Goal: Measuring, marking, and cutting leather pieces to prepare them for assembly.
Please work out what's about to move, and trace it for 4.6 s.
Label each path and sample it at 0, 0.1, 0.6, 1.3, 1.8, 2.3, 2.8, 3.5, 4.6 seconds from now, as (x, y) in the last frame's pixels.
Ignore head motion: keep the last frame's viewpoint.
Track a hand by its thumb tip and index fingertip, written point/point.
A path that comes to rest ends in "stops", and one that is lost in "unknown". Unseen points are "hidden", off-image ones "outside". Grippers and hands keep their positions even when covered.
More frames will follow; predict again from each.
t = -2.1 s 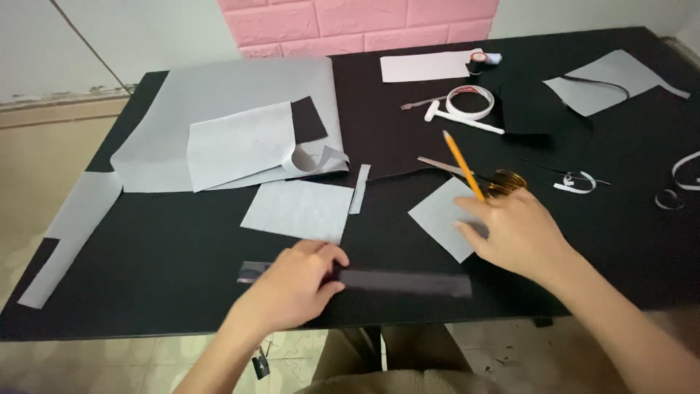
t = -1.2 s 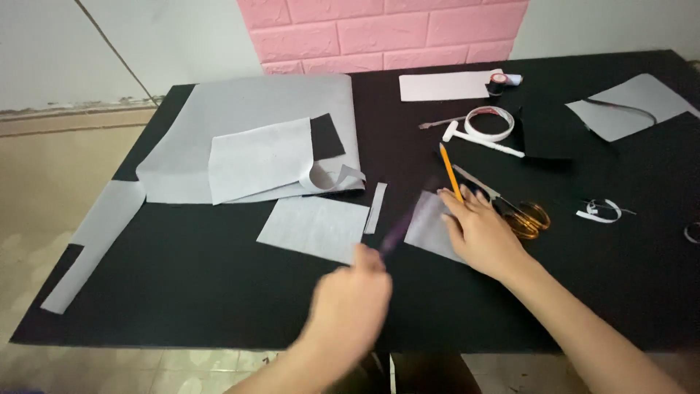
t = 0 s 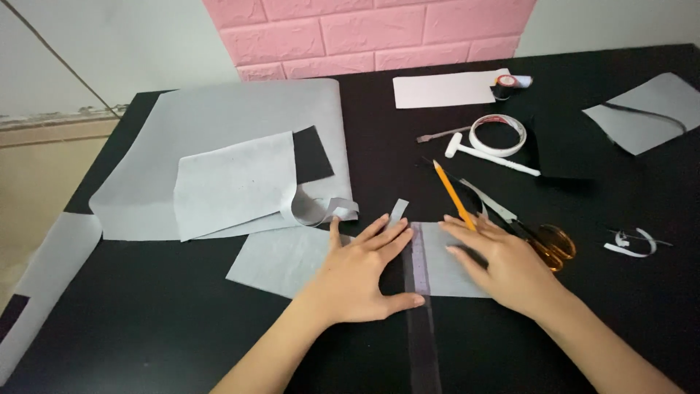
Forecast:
translucent purple ruler: (421, 317) (419, 317) (417, 312) (416, 311) (416, 315) (415, 316) (415, 315) (407, 317) (414, 322)
orange pencil: (457, 200) (457, 200) (460, 200) (521, 199) (499, 232) (537, 242) (532, 250) stops
left hand: (422, 302)/(411, 228) (421, 307)/(412, 229) (419, 313)/(410, 225) (418, 313)/(409, 225) (419, 311)/(410, 225) (418, 312)/(409, 226) (417, 312)/(409, 225) (411, 317)/(404, 228) (416, 329)/(410, 237)
right hand: (452, 257)/(440, 222) (453, 257)/(440, 223) (454, 259)/(442, 223) (458, 271)/(487, 180) (498, 206)/(468, 220) (468, 223)/(474, 244) (457, 239)/(465, 241) (454, 237)/(455, 239) (455, 237)/(454, 240)

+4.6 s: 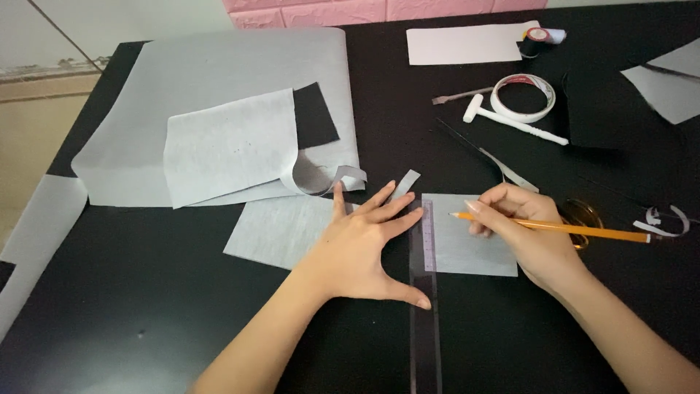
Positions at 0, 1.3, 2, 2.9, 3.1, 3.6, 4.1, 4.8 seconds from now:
translucent purple ruler: (423, 300) (422, 312) (420, 314) (413, 314) stops
orange pencil: (556, 227) (557, 223) (558, 224) (561, 217) (567, 215) (566, 212) (628, 216) (500, 260)
left hand: (426, 308)/(422, 209) (423, 292)/(421, 222) (422, 292)/(421, 222) stops
right hand: (470, 210)/(469, 213) (472, 207)/(470, 212) (473, 206)/(469, 210) (485, 201)/(479, 203) (489, 196)/(483, 199) (495, 190)/(490, 195) (567, 158)/(547, 167) (462, 237)/(448, 204)

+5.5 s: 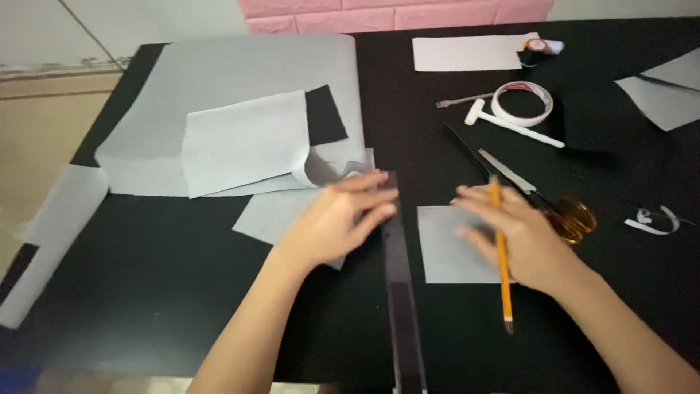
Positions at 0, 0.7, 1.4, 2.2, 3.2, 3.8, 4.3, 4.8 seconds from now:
translucent purple ruler: (400, 279) (369, 311) stops
orange pencil: (502, 254) (570, 223) (569, 225) (539, 241) (533, 245) stops
grey leather square with thin tail: (457, 245) (468, 245) (468, 245) (460, 255) (474, 253) (474, 253) (469, 265) (468, 265)
grey leather rectangle: (284, 220) (303, 278) (441, 249) (394, 248) (418, 269) stops
left hand: (386, 209)/(393, 197) (321, 283)/(317, 236) (457, 207)/(451, 215) (383, 204)/(392, 180) (411, 227)/(407, 218) (411, 225)/(409, 217) (412, 225)/(399, 227) (412, 224)/(401, 214)
right hand: (466, 236)/(454, 205) (541, 165)/(518, 167) (526, 209)/(513, 173) (507, 202)/(499, 195) (489, 225)/(470, 204) (485, 231)/(470, 204) stops

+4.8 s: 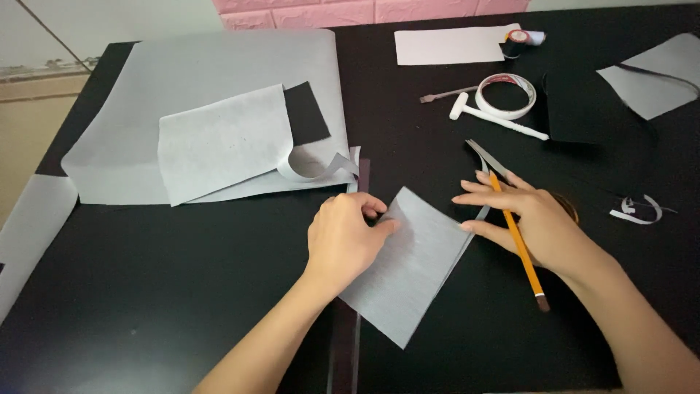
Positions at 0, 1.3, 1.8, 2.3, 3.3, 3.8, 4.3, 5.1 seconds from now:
orange pencil: (517, 239) (580, 235) (579, 237) (577, 235) (573, 241) (570, 245) stops
grey leather square with thin tail: (453, 263) (493, 195) (492, 195) (492, 193) (484, 190) (480, 195) (472, 211) (472, 213)
grey leather rectangle: (405, 266) (438, 233) (437, 235) (435, 236) (430, 244) (427, 252) (421, 268) (419, 262)
left hand: (395, 223)/(384, 213) (396, 204)/(398, 195) (398, 205)/(397, 194) (398, 204)/(396, 195) (394, 195)/(394, 185) (421, 200)/(420, 185) (414, 210)/(408, 230) (419, 205)/(402, 235)
right hand: (468, 229)/(454, 201) (468, 211)/(459, 195) (470, 213)/(459, 198) (469, 213)/(457, 198) (463, 218)/(450, 204) (457, 223)/(445, 212) (464, 204)/(452, 200) (465, 200)/(453, 203)

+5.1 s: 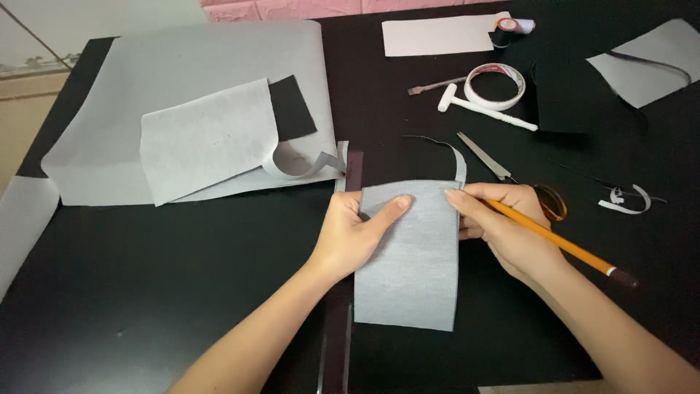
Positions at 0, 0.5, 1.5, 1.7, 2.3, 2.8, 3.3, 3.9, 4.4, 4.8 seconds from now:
orange pencil: (557, 240) (557, 241) (545, 165) (463, 216) (432, 183) stops
amber-handled scissors: (512, 181) (512, 181) (512, 181) (512, 181) (508, 186) (455, 151) (430, 150) (393, 210) (397, 213) (392, 206)
grey leather square with thin tail: (457, 206) (465, 198) (402, 170) (391, 164) (388, 160) (393, 153) (404, 143) (338, 121) (356, 133) (352, 128)
grey leather rectangle: (407, 256) (413, 250) (368, 210) (362, 201) (349, 199) (359, 193) (383, 203) (329, 177) (338, 185) (339, 185)
left hand: (405, 198)/(388, 229) (430, 213)/(420, 218) (359, 173)/(348, 197) (348, 167)/(339, 189) (339, 161)/(312, 193) (342, 158)/(320, 190) (362, 173)/(362, 155) (293, 132)/(300, 136) (301, 144)/(305, 160) (303, 144)/(307, 157)
right hand: (452, 192)/(440, 195) (457, 189)/(447, 190) (512, 160)/(519, 186) (446, 218)/(460, 196) (535, 220)/(525, 168) (470, 190)/(463, 154) (397, 198)/(414, 162) (394, 235)/(385, 206) (388, 236)/(377, 204) (393, 235)/(380, 210)

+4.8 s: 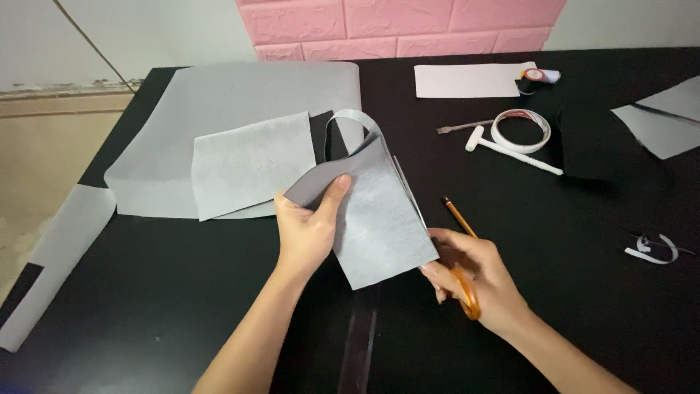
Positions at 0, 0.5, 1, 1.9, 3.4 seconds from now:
left hand: (346, 176)/(347, 187) (348, 178)/(351, 188) (352, 180)/(356, 185) (346, 175)/(336, 208) (363, 180)/(348, 208)
right hand: (422, 265)/(409, 240) (425, 270)/(409, 244) (425, 270)/(409, 238) (415, 265)/(408, 226) (428, 265)/(420, 226)

